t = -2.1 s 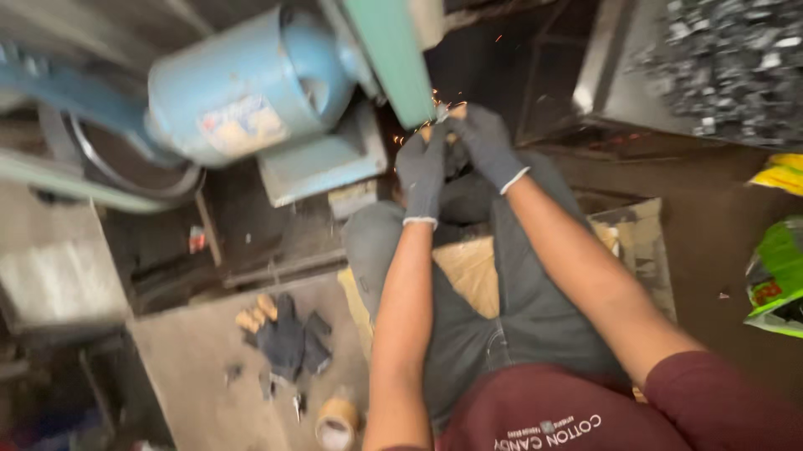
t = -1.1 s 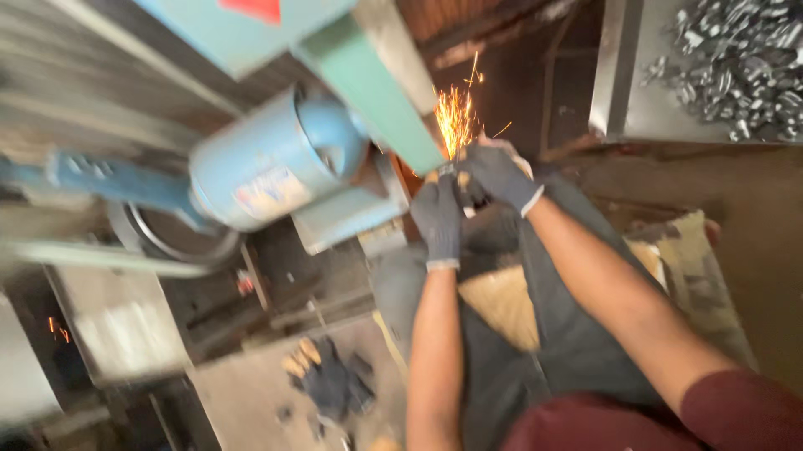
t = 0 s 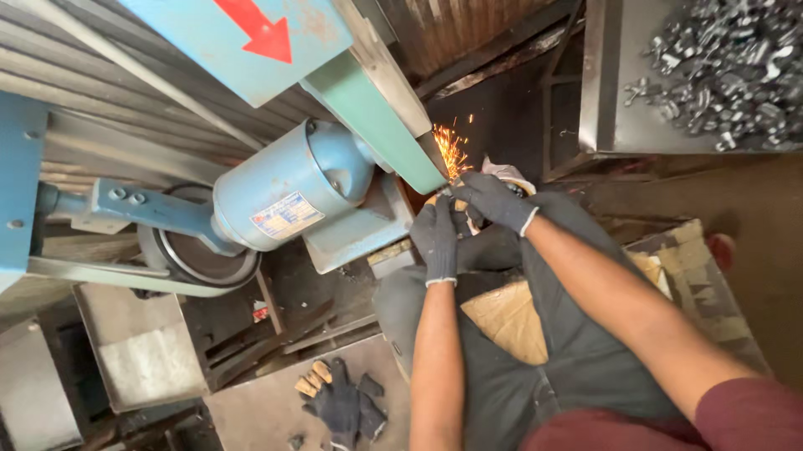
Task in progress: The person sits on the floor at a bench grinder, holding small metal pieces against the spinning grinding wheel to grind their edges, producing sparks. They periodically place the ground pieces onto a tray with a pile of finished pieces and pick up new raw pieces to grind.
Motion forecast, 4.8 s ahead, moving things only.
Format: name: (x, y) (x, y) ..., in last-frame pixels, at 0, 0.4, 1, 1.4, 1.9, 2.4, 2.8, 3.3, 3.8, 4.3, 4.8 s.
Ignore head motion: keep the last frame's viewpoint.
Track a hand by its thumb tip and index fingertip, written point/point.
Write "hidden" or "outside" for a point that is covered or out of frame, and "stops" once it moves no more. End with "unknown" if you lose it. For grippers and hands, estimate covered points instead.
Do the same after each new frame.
small metal piece: hidden hidden hidden hidden (494, 227) (473, 202) (440, 196) (443, 190) (451, 173) (467, 199) (451, 187)
left hand: (440, 195)/(447, 209) (457, 198)/(453, 204) (464, 210)/(456, 215) (515, 210)/(508, 205) (492, 235)/(488, 224) (470, 221)/(467, 223) (445, 204)/(442, 214) (446, 198)/(446, 203) (450, 183)/(455, 190) (453, 210)/(451, 199) (447, 189)/(450, 202)
right hand: (449, 187)/(452, 191) (468, 191)/(466, 187) (514, 162)/(511, 145) (631, 90)/(636, 81) (498, 227)/(497, 188) (478, 217)/(468, 198) (441, 202)/(445, 202) (442, 191)/(441, 182) (454, 177)/(452, 180) (462, 205)/(461, 200) (449, 181)/(452, 176)

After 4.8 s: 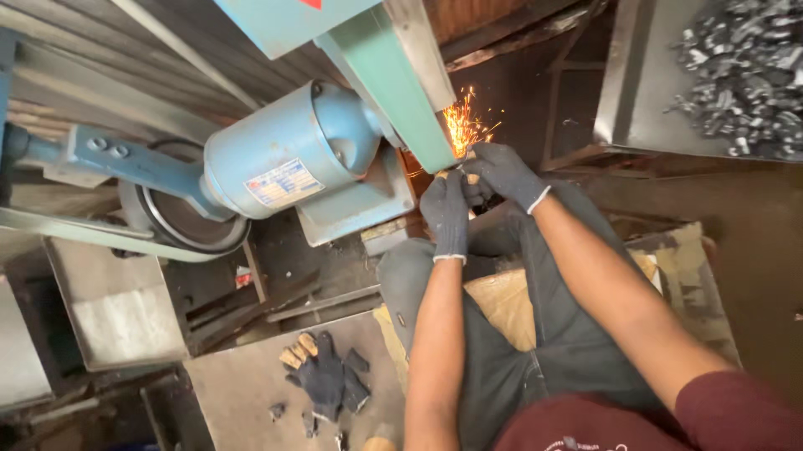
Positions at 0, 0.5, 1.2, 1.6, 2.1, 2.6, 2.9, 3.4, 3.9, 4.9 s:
small metal piece: (458, 167) (466, 178) (469, 182) (449, 172) (461, 161) hidden hidden hidden hidden hidden
small metal piece: hidden hidden hidden hidden hidden hidden hidden hidden (501, 255) (514, 280)
left hand: (454, 168)/(454, 181) (450, 182)/(452, 171) (462, 191)/(460, 187) (444, 175)/(445, 193) (460, 171)/(455, 175) (473, 193)/(468, 187) (513, 207)/(497, 208) (509, 227)/(507, 210) (508, 262)/(512, 253) (519, 290)/(523, 275)
right hand: (457, 160)/(460, 155) (474, 188)/(467, 160) (474, 183)/(472, 193) (452, 163)/(452, 169) (470, 159)/(466, 159) (551, 139)/(552, 121) (679, 100)/(695, 84) (589, 142)/(589, 124) (500, 255)/(496, 224) (514, 290)/(493, 267)

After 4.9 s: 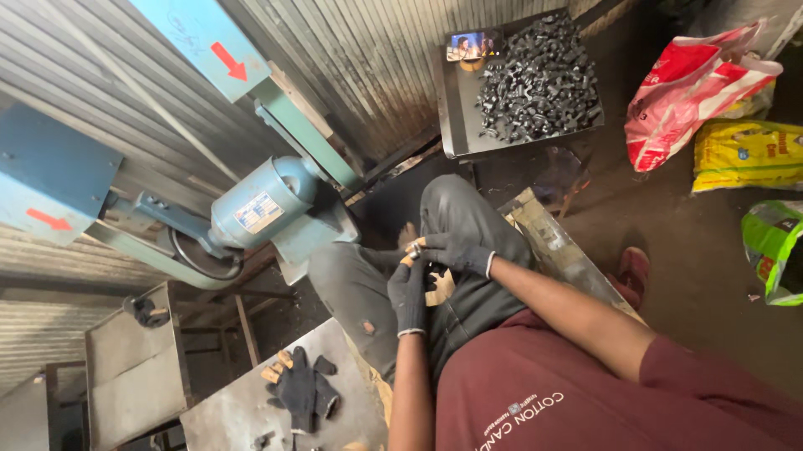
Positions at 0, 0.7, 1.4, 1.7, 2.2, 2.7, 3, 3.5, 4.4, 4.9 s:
small metal piece: (415, 251) (400, 257) (378, 221) (381, 219) (383, 217) (380, 204) (383, 198) (387, 213) (383, 208) (384, 206)
left hand: (419, 255)/(423, 248) (407, 270)/(414, 266) (381, 224)/(381, 228) (383, 225)/(388, 228) (382, 221)/(384, 228) (381, 213)/(381, 215) (381, 204)/(387, 208) (382, 217)/(381, 216) (377, 212)/(379, 209) (379, 211)/(386, 214)
right hand: (414, 254)/(402, 247) (408, 262)/(401, 257) (384, 228)/(381, 223) (384, 218)/(382, 216) (388, 215)/(388, 219) (387, 205)/(382, 205) (388, 201)/(388, 201) (391, 215)/(394, 218) (394, 209)/(395, 204) (393, 214)/(390, 207)

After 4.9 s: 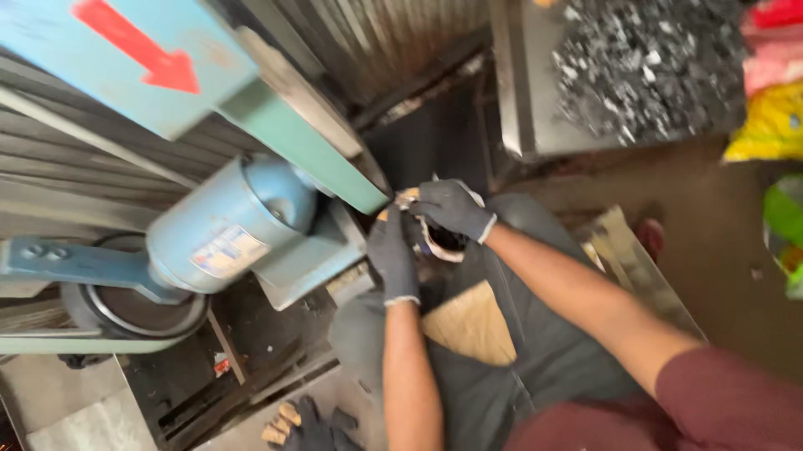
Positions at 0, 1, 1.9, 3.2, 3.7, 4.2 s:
small metal piece: hidden hidden hidden (440, 224) (421, 226) (390, 213)
left hand: (395, 211)/(403, 212) (391, 211)/(393, 213) (413, 228)/(406, 236) (441, 242)/(430, 232) (426, 239)/(418, 246) (397, 223)/(398, 224)
right hand: (414, 213)/(408, 202) (403, 202)/(399, 200) (466, 171)/(463, 154) (435, 224)/(432, 216) (430, 235)/(418, 217) (399, 219)/(389, 215)

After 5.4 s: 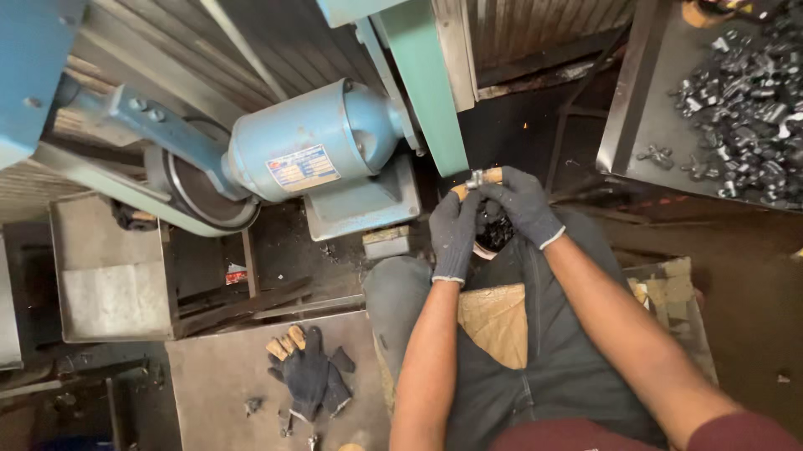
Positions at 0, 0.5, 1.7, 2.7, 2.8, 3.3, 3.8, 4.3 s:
small metal piece: (476, 179) (473, 202) (466, 190) (464, 198) (463, 193) (464, 187) (470, 176) hidden
left hand: (471, 193)/(469, 190) (473, 204)/(463, 192) (463, 197)/(459, 190) (458, 209)/(452, 192) (458, 204)/(451, 207) (463, 197)/(464, 201) (466, 182)/(466, 183) (500, 218)/(491, 217)
right hand: (482, 185)/(477, 180) (476, 208)/(482, 196) (476, 197)/(481, 192) (479, 200)/(472, 207) (472, 199)/(474, 200) (477, 185)/(478, 183) (481, 173)/(476, 170) (650, 157)/(657, 138)

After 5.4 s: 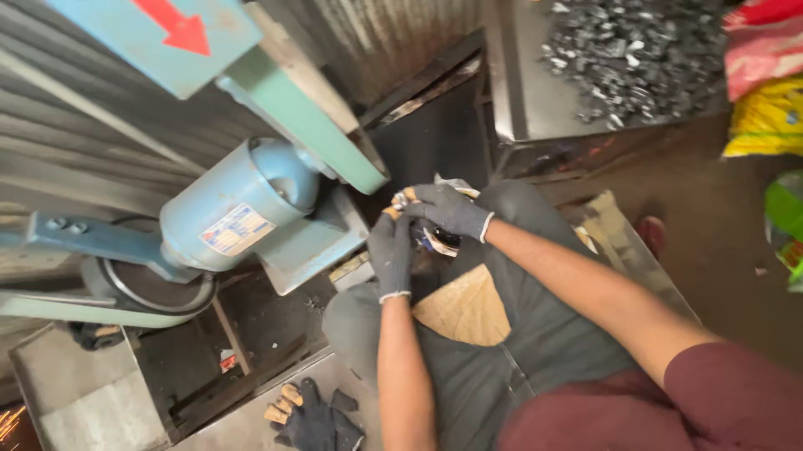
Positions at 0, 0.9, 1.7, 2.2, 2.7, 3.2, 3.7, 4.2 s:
left hand: (406, 215)/(403, 213) (398, 201)/(398, 202) (403, 215)/(399, 219) (397, 196)/(403, 202) (394, 217)/(388, 200) (390, 208)/(394, 222) (400, 197)/(396, 197) (403, 211)/(401, 209)
right hand: (408, 209)/(399, 198) (405, 194)/(403, 192) (414, 211)/(418, 216) (405, 184)/(404, 178) (412, 220)/(401, 215) (400, 203)/(395, 197) (412, 190)/(409, 185) (447, 166)/(446, 153)

